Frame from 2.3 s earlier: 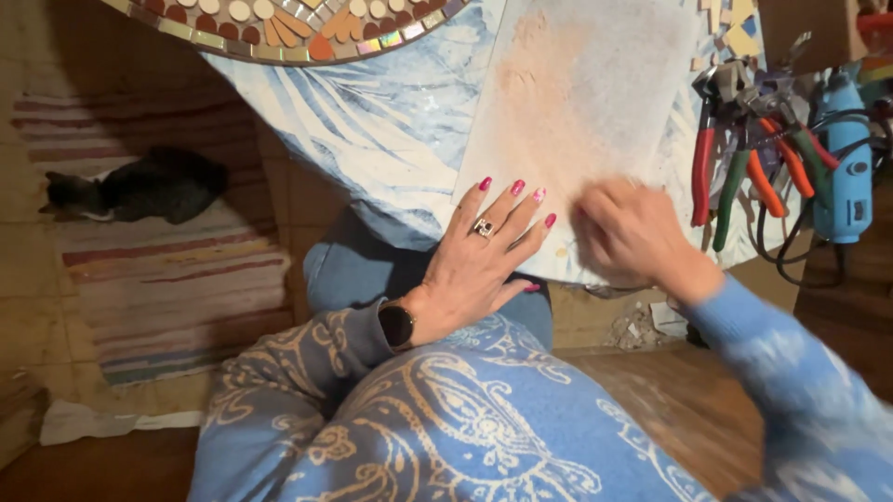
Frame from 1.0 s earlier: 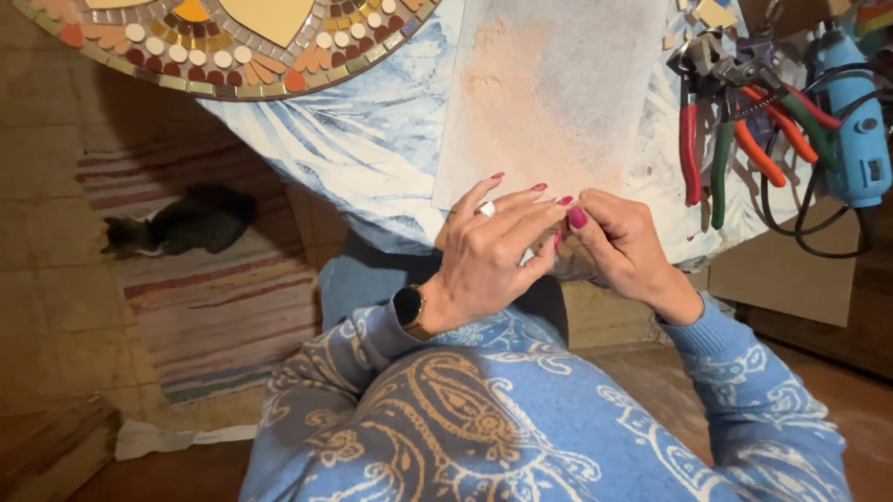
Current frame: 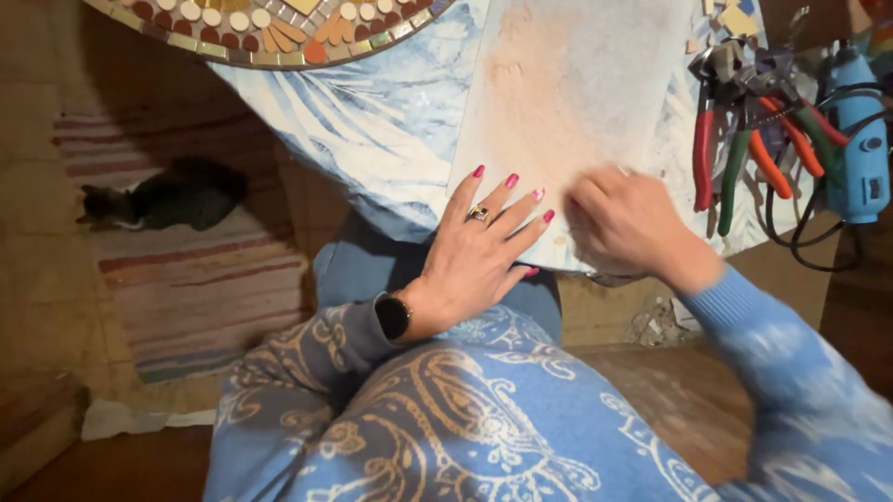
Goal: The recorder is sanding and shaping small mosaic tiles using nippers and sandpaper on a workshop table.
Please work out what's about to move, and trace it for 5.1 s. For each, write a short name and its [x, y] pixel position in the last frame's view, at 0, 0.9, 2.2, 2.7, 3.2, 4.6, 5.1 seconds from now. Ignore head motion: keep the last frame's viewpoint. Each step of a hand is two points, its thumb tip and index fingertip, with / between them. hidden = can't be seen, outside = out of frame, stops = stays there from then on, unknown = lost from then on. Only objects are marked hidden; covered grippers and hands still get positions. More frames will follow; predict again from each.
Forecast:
left hand: [523, 270]/[540, 218] [524, 274]/[543, 218] [562, 229]/[581, 196] [526, 275]/[537, 214] [523, 275]/[536, 216] stops
right hand: [575, 209]/[578, 199] [538, 163]/[541, 162] [583, 208]/[578, 210] [577, 206]/[573, 195] [602, 228]/[597, 218] [553, 191]/[553, 186] [639, 218]/[627, 200]

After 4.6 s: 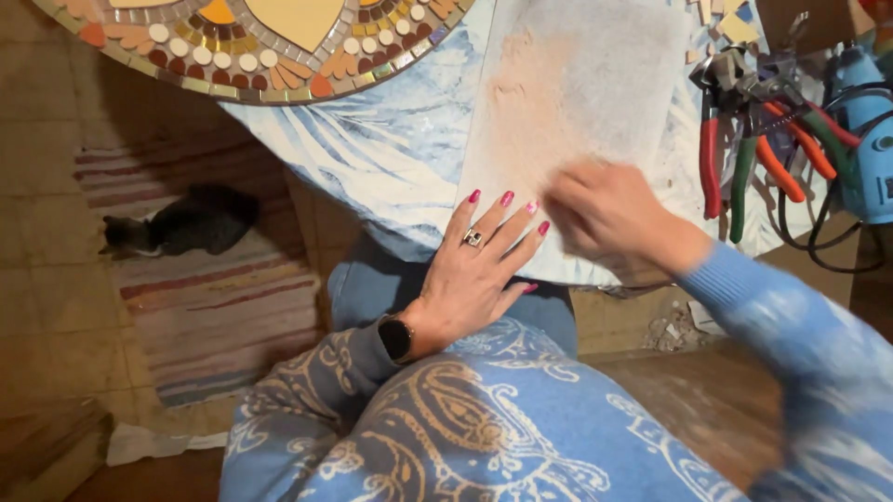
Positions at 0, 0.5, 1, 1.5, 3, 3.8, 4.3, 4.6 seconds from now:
left hand: [521, 287]/[537, 231] [524, 285]/[538, 228] [573, 244]/[598, 198] [572, 239]/[589, 202] [517, 285]/[537, 227] [511, 284]/[528, 225] [509, 290]/[528, 231] [521, 273]/[533, 218]
right hand: [555, 204]/[555, 199] [646, 227]/[632, 210] [597, 221]/[580, 216] [588, 221]/[582, 222] [572, 208]/[577, 203] [574, 217]/[564, 211] [563, 235]/[579, 227] [575, 235]/[574, 224]

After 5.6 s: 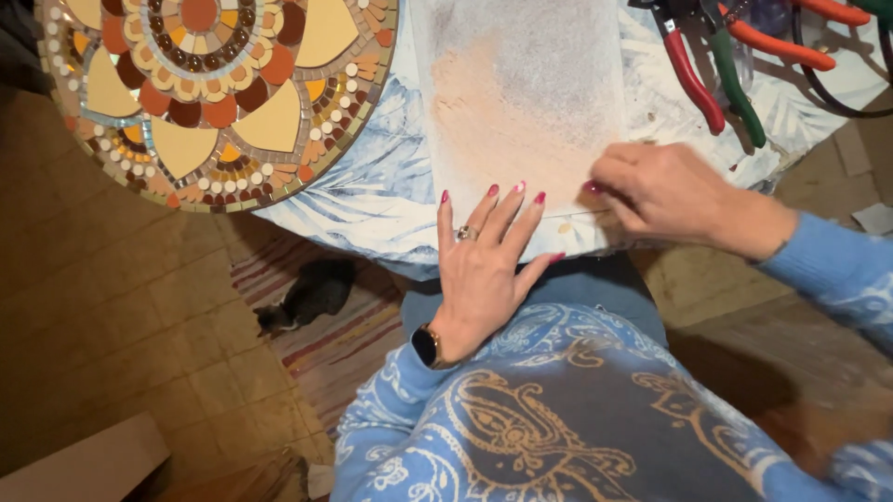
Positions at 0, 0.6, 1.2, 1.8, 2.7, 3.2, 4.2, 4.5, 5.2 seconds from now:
left hand: [549, 252]/[536, 202] [548, 273]/[544, 214] [547, 278]/[543, 216] [551, 277]/[547, 213] stops
right hand: [605, 191]/[608, 188] [513, 149]/[522, 144] [465, 131]/[476, 126] [462, 122]/[479, 118] [605, 196]/[612, 196] [465, 111]/[478, 107] [624, 201]/[625, 198] [477, 119]/[490, 113] [615, 191]/[631, 196]

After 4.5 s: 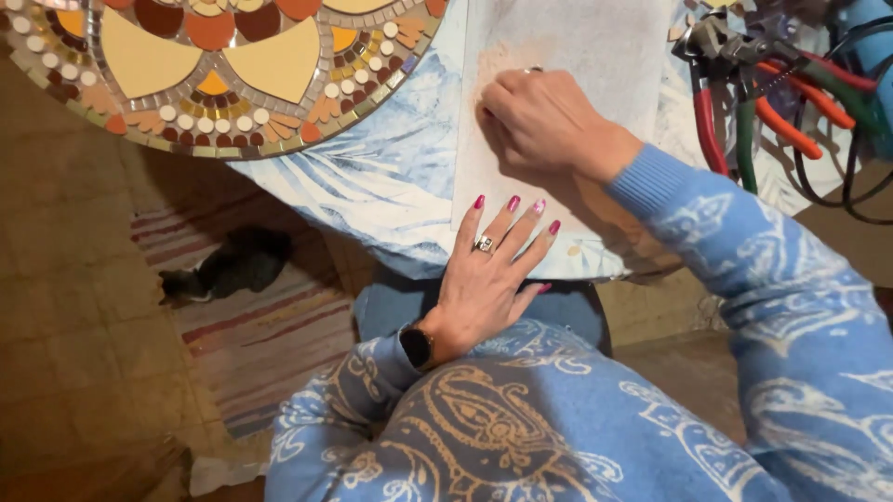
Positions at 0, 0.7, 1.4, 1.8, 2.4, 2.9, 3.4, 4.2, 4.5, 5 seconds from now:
small reddish-brown mosaic tile: hidden [611, 206] hidden hidden hidden [571, 224] [552, 228] hidden hidden [549, 214]
left hand: [538, 287]/[551, 224] [537, 284]/[552, 221] [537, 283]/[551, 220] [535, 283]/[550, 218] [545, 284]/[555, 219] [544, 260]/[545, 199] [552, 247]/[550, 190] [540, 207]/[567, 153] [531, 185]/[566, 171] [542, 240]/[562, 196]
right hand: [495, 120]/[508, 116] [617, 216]/[627, 223] [559, 181]/[565, 180] [604, 210]/[605, 205] [675, 228]/[660, 217] [580, 225]/[570, 236] [559, 227]/[553, 235] [535, 179]/[518, 166] [529, 182]/[520, 164] [556, 213]/[543, 215]

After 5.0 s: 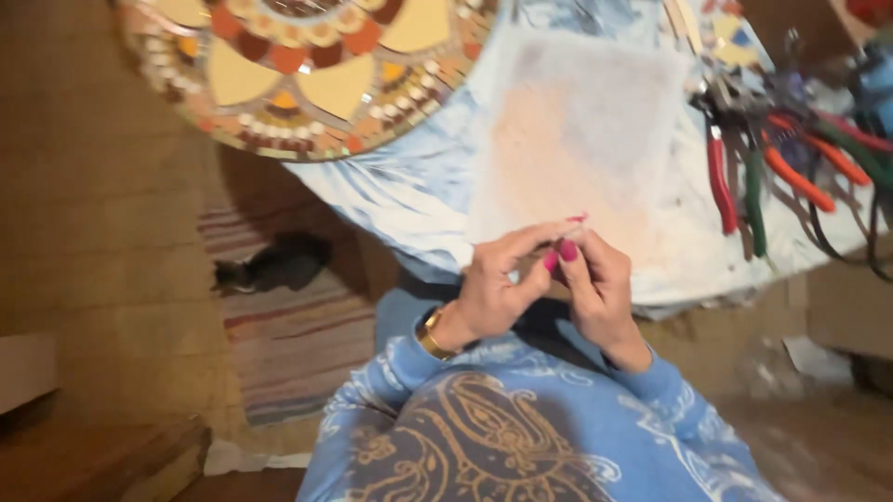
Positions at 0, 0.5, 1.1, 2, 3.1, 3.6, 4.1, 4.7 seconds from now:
small reddish-brown mosaic tile: [560, 245] [570, 263] [573, 262] hidden [573, 250] hidden hidden hidden
left hand: [550, 263]/[574, 228] [556, 285]/[576, 240] [557, 279]/[575, 237] [538, 316]/[546, 269] [528, 296]/[538, 267] [537, 307]/[539, 265] [542, 313]/[539, 268] [541, 320]/[539, 265]
right hand: [566, 249]/[554, 250] [579, 266]/[560, 270] [587, 262]/[569, 268] [545, 235]/[554, 233] [575, 254]/[586, 268] [510, 169]/[523, 173] [535, 224]/[545, 220] [591, 257]/[604, 257]

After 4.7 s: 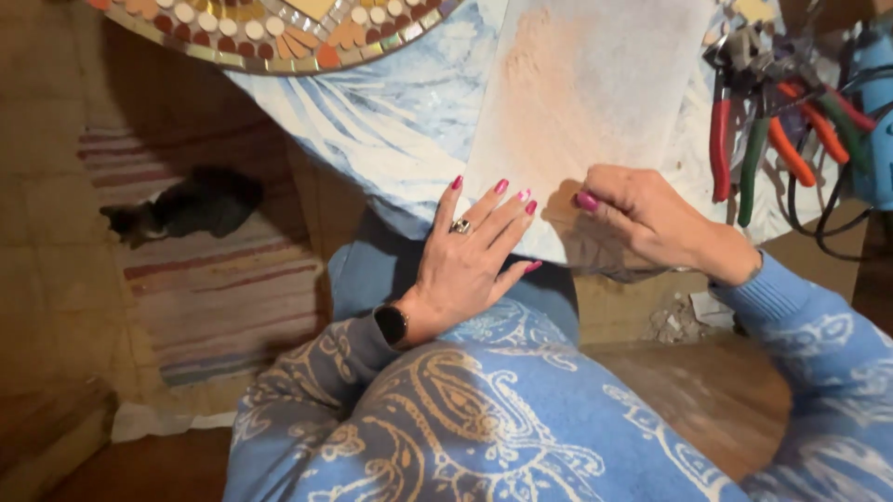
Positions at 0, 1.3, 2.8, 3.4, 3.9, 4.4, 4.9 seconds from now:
left hand: [526, 273]/[527, 213] [527, 270]/[530, 212] [549, 247]/[565, 209] [552, 252]/[560, 202] [541, 256]/[560, 204] [534, 254]/[560, 198] [537, 252]/[551, 196]
right hand: [585, 205]/[596, 205] [581, 217]/[587, 208] [580, 220]/[548, 233] [575, 212]/[558, 232] [570, 214]/[553, 238] [567, 224]/[547, 241] [557, 225]/[537, 240]

